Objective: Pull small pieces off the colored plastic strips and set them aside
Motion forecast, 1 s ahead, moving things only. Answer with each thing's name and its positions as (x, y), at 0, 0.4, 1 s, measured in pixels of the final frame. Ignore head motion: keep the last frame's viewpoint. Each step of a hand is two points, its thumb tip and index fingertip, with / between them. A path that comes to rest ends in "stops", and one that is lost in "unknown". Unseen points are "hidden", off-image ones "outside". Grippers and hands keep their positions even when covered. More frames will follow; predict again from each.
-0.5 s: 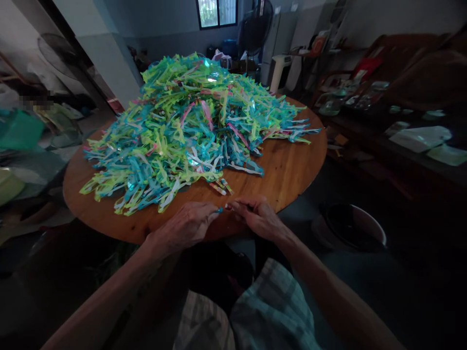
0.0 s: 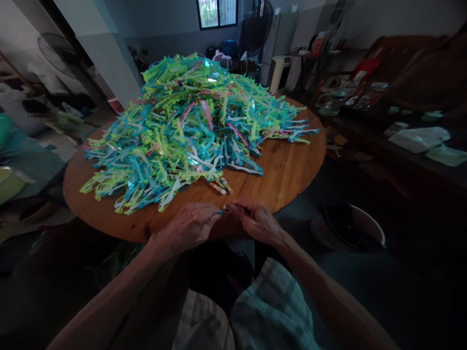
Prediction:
left hand: (217, 214)/(214, 224) (213, 215)/(211, 225) (208, 218)/(211, 228)
right hand: (229, 205)/(234, 220) (229, 210)/(231, 222) (227, 215)/(229, 228)

